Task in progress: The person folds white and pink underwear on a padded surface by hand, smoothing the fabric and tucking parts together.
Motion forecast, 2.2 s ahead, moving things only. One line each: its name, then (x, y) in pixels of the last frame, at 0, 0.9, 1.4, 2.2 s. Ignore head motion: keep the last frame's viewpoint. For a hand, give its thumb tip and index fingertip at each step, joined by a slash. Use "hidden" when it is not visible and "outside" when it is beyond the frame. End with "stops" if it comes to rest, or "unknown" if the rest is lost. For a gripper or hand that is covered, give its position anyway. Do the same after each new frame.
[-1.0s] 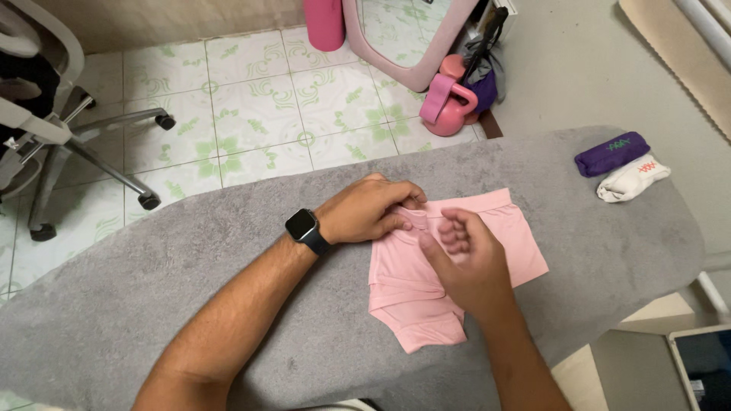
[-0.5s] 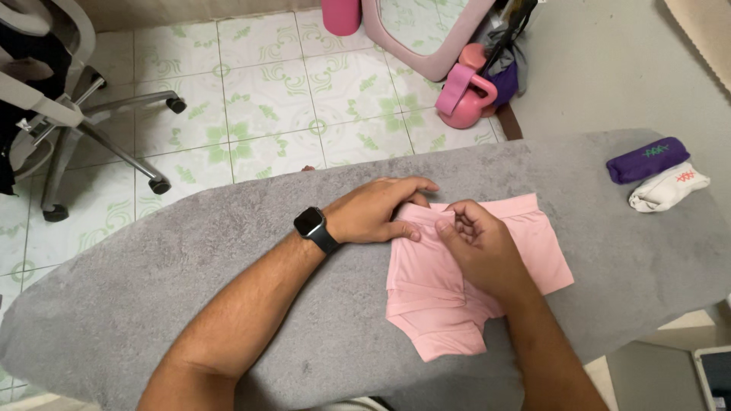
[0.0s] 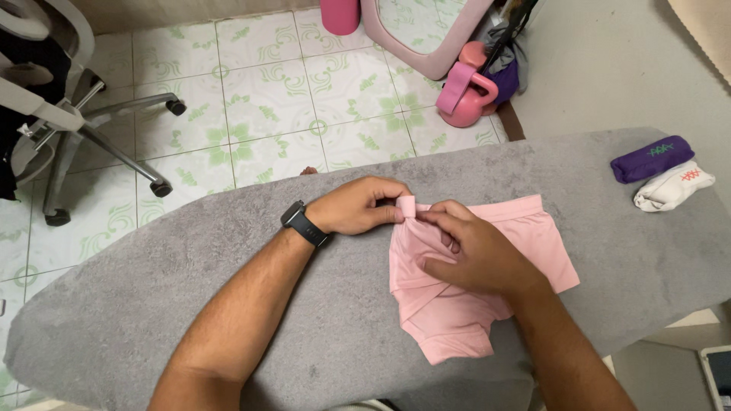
left hand: (404, 221)/(412, 213) (434, 215)/(427, 195) (424, 218)/(437, 213) (430, 218)/(427, 204)
right hand: (422, 267)/(420, 218) (430, 274)/(438, 243) (457, 268)/(469, 250) (447, 230)/(470, 200)

